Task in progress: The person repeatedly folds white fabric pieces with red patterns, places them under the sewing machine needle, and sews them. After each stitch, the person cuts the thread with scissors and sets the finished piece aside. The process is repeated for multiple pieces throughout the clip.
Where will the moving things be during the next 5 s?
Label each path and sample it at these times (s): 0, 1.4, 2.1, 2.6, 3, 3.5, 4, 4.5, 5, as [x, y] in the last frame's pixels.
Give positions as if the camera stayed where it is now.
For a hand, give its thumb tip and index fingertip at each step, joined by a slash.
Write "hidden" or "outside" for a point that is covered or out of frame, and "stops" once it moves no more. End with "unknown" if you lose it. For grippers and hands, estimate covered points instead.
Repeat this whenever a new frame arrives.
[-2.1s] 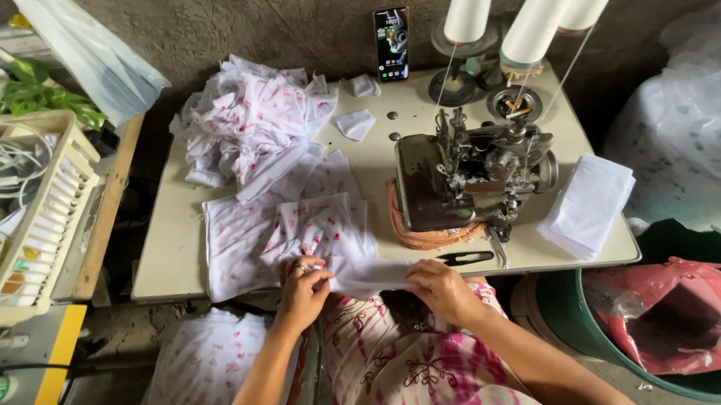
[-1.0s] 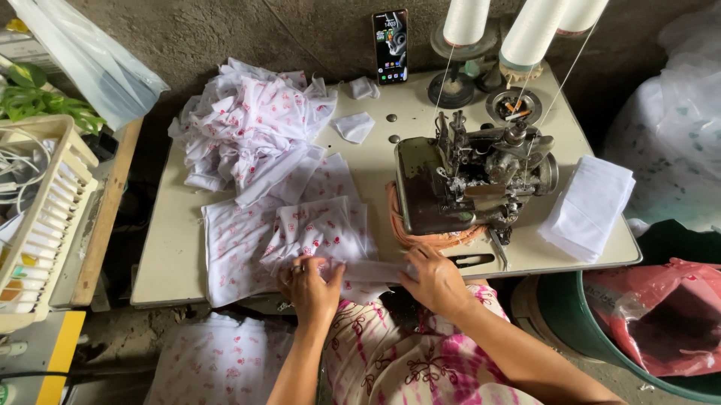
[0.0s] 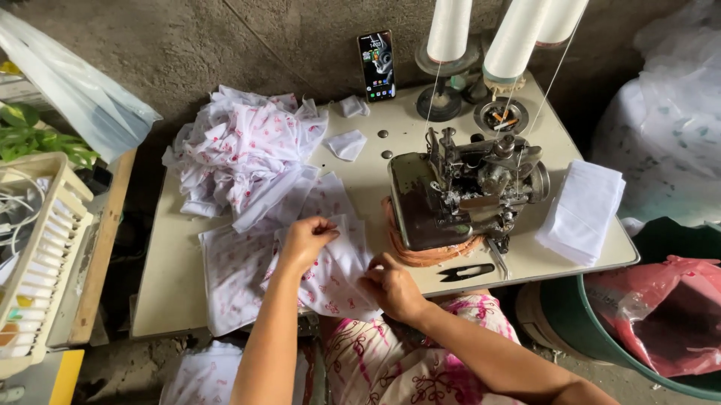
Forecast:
white fabric piece with red pattern: [336, 270] [365, 265] [371, 257] [376, 247] [369, 238] [381, 234] [375, 229] [374, 230] [363, 233]
plain white fabric strip: [356, 250] [457, 313] [448, 258] [450, 263] [441, 234] [440, 216] [431, 200] [421, 189] [412, 183]
left hand: [337, 238]/[336, 230] [474, 260]/[450, 222] [443, 257]/[456, 241] [453, 267]/[456, 242] [446, 265]/[455, 235] [446, 270]/[458, 253] [448, 247]/[453, 237] [451, 238]/[452, 238] [437, 222]/[439, 214]
right hand: [360, 284]/[363, 282] [453, 321]/[453, 319] [465, 263]/[457, 254] [464, 253]/[457, 243] [468, 261]/[457, 249] [466, 256]/[461, 246] [463, 259]/[461, 248] [471, 252]/[469, 250] [498, 287]/[493, 258]

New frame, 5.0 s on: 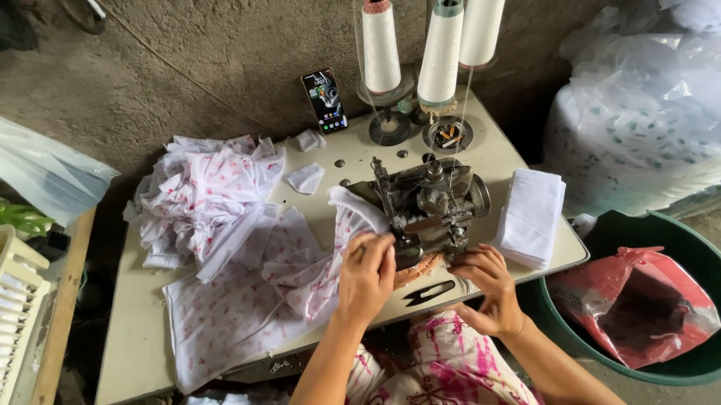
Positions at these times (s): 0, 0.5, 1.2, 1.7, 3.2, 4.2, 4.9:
white fabric piece with red pattern: [321, 264] [311, 281] [321, 295] [299, 299] [307, 342] [346, 391] [284, 344]
plain white fabric strip: [360, 210] [342, 255] [389, 320] [348, 362] hidden hidden hidden
left hand: [389, 245]/[389, 237] [384, 265]/[384, 259] [290, 280]/[274, 268] [260, 275]/[262, 285] [305, 316]/[297, 296] [313, 381]/[305, 367] [186, 316]/[185, 313]
right hand: [452, 303]/[447, 274] [409, 315]/[409, 317] [371, 336]/[359, 332] [406, 399]/[363, 368] [296, 301]/[303, 311] [370, 359]/[376, 347] [367, 305]/[374, 300]

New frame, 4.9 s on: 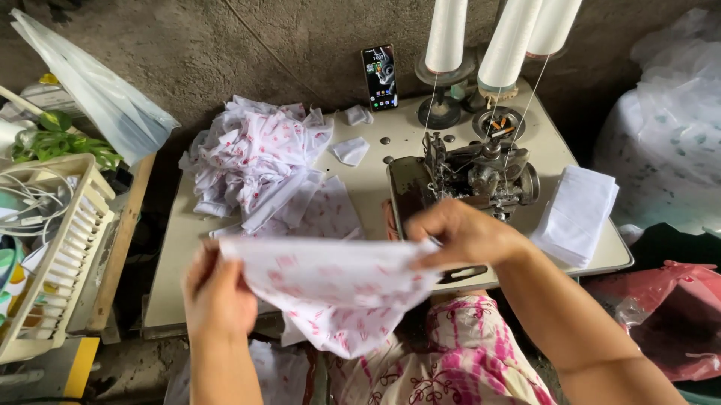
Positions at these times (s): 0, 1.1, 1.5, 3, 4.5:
white fabric piece with red pattern: [332, 287] [338, 279] [321, 267] stops
plain white fabric strip: [577, 214] [577, 214] [580, 207] [487, 279] [367, 293]
left hand: [241, 253]/[242, 250] [322, 232]/[312, 228] [458, 266]/[457, 280] [505, 302]/[495, 300] [338, 290]/[329, 296]
right hand: [410, 267]/[417, 264] [453, 285]/[451, 280] [549, 247]/[556, 251] [500, 285]/[472, 225] [403, 288]/[412, 287]

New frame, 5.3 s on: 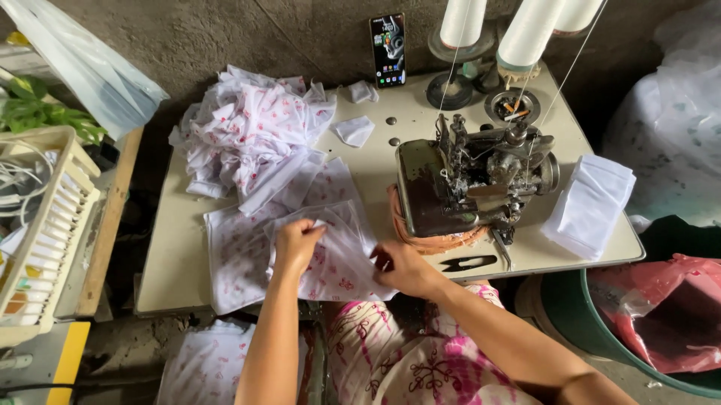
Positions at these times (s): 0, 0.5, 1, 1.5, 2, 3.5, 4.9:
white fabric piece with red pattern: [332, 253] [335, 260] [373, 252] [373, 251] [373, 244] [393, 224] [376, 207]
plain white fabric strip: [355, 239] [356, 242] [412, 240] [457, 292] [457, 271] [447, 199] [426, 166]
left hand: [327, 234]/[321, 235] [330, 218]/[327, 214] [395, 199]/[399, 192] [468, 247]/[454, 213] [435, 245]/[465, 227] [456, 246]/[461, 233] [458, 229]/[462, 219]
right hand: [376, 282]/[372, 266] [366, 265]/[370, 262] [429, 287]/[431, 279] [456, 316]/[451, 314] [465, 307]/[466, 309] [475, 237]/[466, 229] [490, 241]/[483, 233]

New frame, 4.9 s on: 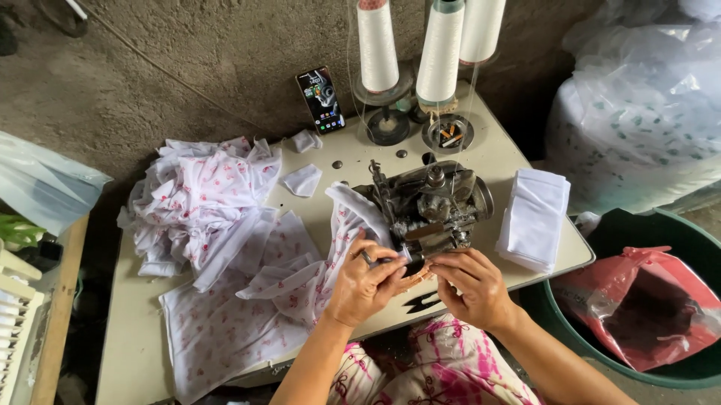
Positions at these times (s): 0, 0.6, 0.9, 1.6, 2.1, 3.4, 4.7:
white fabric piece with red pattern: [319, 264] [308, 270] [313, 289] [372, 311] [225, 252] [199, 206] [199, 206]
plain white fabric strip: [363, 214] [358, 220] [362, 270] hidden hidden hidden hidden
black thread snips: [422, 301] [422, 301] [422, 301] [422, 301] [422, 301] [423, 292] [438, 286]
left hand: [405, 270]/[407, 261] [361, 234]/[357, 211] [366, 276]/[359, 259] [408, 356]/[399, 300] [210, 235]/[169, 246] [321, 304]/[314, 297] [301, 303]/[290, 299]
right hand: [438, 277]/[430, 270] [423, 326]/[424, 310] [386, 338]/[376, 302] [413, 337]/[405, 329] [383, 348]/[374, 339] [417, 268]/[416, 272] [311, 306]/[316, 297]

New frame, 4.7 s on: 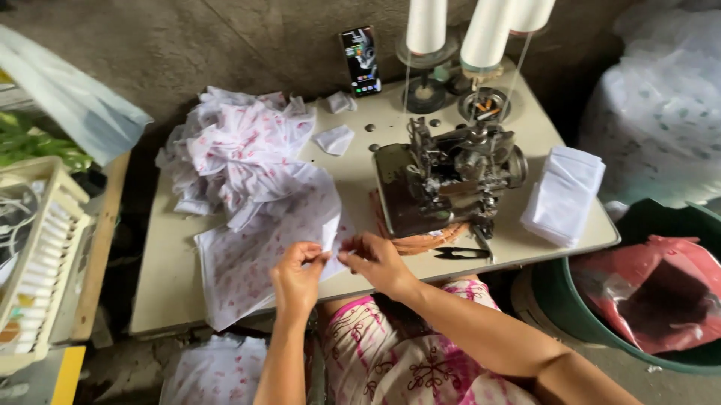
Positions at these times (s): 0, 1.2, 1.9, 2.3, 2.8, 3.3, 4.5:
white fabric piece with red pattern: [270, 245] [259, 256] [313, 269] [302, 261] stops
plain white fabric strip: [563, 195] [563, 195] [563, 195] [564, 186] [563, 194] [644, 217] [372, 303]
left hand: [329, 254]/[320, 249] [108, 231]/[120, 240] [298, 231]/[288, 225] [370, 250]/[372, 249] [542, 220]/[535, 214] [578, 248]/[558, 209] [333, 274]/[328, 283]
right hand: [340, 256]/[344, 250] [335, 184]/[331, 184] [438, 296]/[426, 282] [539, 220]/[549, 225] [559, 220]/[557, 216] [577, 215]/[577, 213] [392, 302]/[387, 302]

